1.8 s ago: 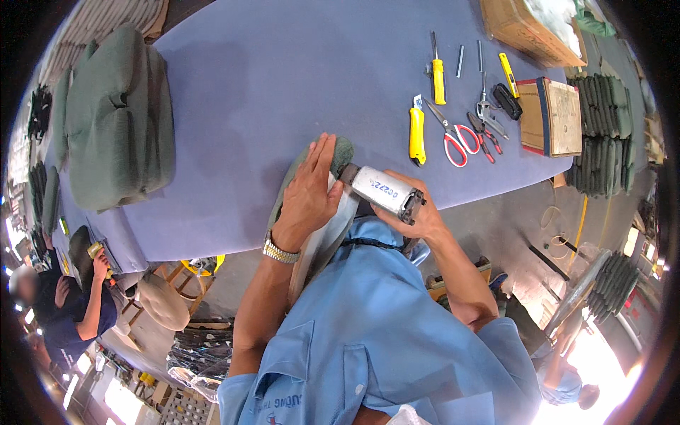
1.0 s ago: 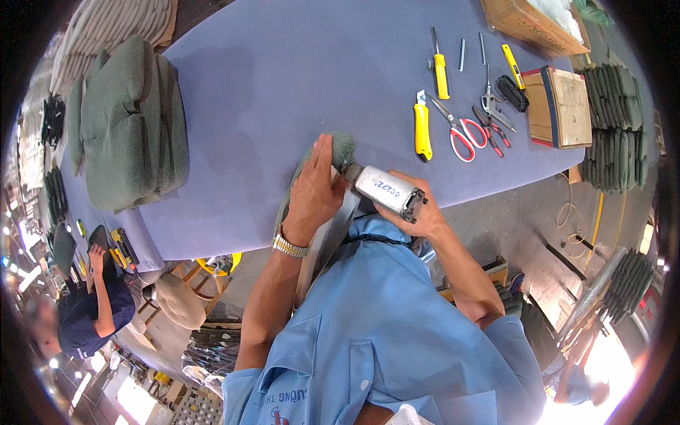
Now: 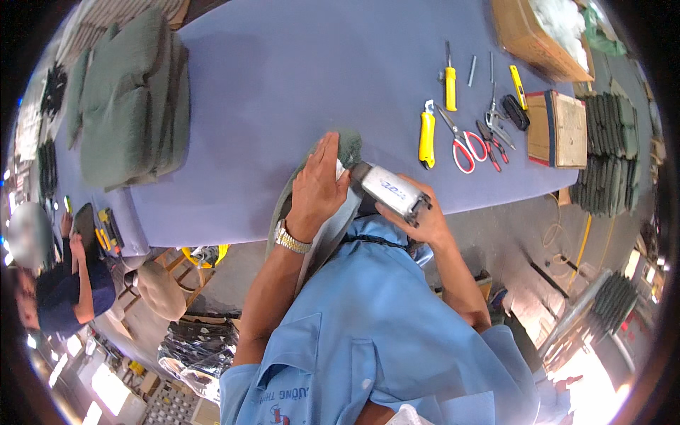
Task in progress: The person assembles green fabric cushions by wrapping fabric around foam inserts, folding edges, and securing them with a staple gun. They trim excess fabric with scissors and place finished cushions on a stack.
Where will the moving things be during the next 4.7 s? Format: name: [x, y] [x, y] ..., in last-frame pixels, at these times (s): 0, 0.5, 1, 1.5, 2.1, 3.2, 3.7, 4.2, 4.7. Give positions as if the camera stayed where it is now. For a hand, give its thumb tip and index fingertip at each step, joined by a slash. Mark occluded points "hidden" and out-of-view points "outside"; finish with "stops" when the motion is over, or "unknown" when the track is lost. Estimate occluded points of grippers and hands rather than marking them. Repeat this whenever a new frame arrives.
green fabric cushion with white foam insert: [319, 218] [309, 211] [324, 213] [297, 208] [289, 199] [173, 189] [175, 201] [177, 197] [179, 202]
red-and-white-handled scissors: [462, 141] [462, 141] [462, 138] [408, 167] [317, 166] [248, 257] [220, 220] [215, 219] [222, 217]
left hand: [344, 172]/[331, 133] [318, 157]/[285, 127] [331, 172]/[309, 130] [280, 154]/[254, 131] [258, 93]/[268, 91] [65, 185]/[95, 171] [66, 189]/[98, 175] [69, 192]/[101, 179] [69, 193]/[105, 178]
right hand: [378, 211]/[388, 181] [377, 186]/[382, 158] [463, 157]/[473, 137] [392, 183]/[390, 156] [303, 176]/[306, 156] [250, 272]/[242, 217] [217, 242]/[221, 195] [213, 241]/[216, 201] [223, 244]/[222, 202]

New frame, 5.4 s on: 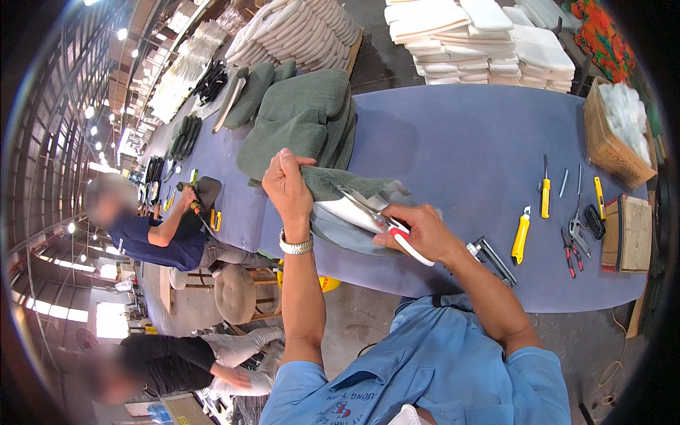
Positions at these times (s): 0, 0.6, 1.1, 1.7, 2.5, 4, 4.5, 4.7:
green fabric cushion with white foam insert: [348, 207] [362, 195] [356, 214] [340, 276] [367, 288] [422, 263] [431, 258] [432, 256]
red-and-white-handled scissors: [387, 223] [411, 209] [496, 210] [544, 233] stops
left hand: [284, 151]/[307, 163] [302, 129]/[322, 147] [260, 172]/[277, 174] [249, 297]/[259, 296] [292, 340]/[299, 333] [382, 315]/[384, 309] [441, 219]/[433, 190] [442, 215]/[433, 189]
right hand: [374, 243]/[381, 222] [389, 222]/[398, 191] [488, 212]/[497, 194] [481, 210]/[487, 205] [405, 239]/[417, 242] [430, 188]/[436, 202] [448, 197]/[444, 202] [515, 225]/[521, 218]

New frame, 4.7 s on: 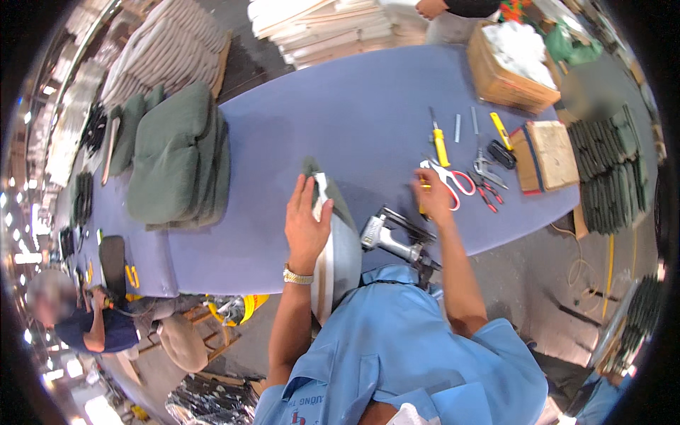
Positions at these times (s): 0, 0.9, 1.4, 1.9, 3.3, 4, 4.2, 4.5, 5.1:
red-and-white-handled scissors: [448, 178] [396, 211] [342, 224] [338, 223] [337, 218] [340, 218] [347, 218] stops
left hand: [328, 201]/[309, 178] [308, 195]/[304, 178] [309, 183]/[306, 169] [305, 186]/[305, 181] [309, 188]/[308, 184] [318, 188]/[318, 183] [327, 187]/[326, 181] [330, 186]/[330, 182] [332, 188]/[332, 182]
right hand: [412, 183]/[417, 173] [383, 220]/[380, 207] [334, 217]/[336, 236] [330, 214]/[334, 236] [327, 209]/[331, 230] [328, 209]/[336, 229] [335, 209]/[343, 229] [339, 206]/[345, 229] [331, 208]/[345, 222]

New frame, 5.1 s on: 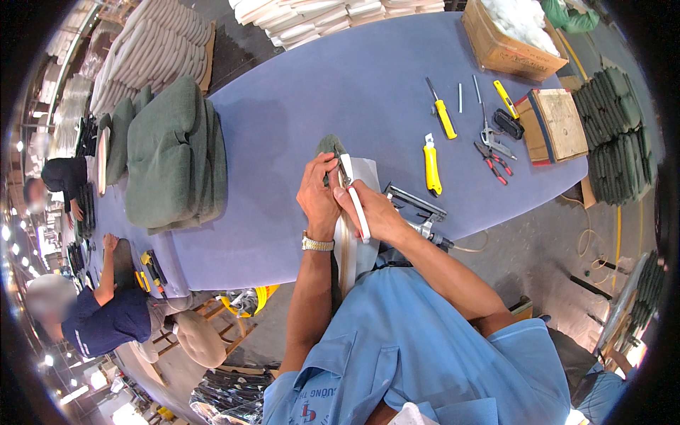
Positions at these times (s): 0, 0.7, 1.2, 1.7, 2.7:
green fabric cushion with white foam insert: [351, 232] [351, 233] [341, 232] [330, 232] [331, 233]
red-and-white-handled scissors: [352, 194] [353, 195] [347, 198] [338, 200] [337, 202]
left hand: [335, 169]/[334, 162] [334, 169]/[333, 162] [317, 166]/[316, 163] [307, 164]/[303, 158] [303, 166]/[302, 162]
right hand: [335, 190]/[351, 204] [338, 190]/[353, 206] [338, 187]/[340, 209] [330, 187]/[327, 213] [323, 192]/[332, 215]

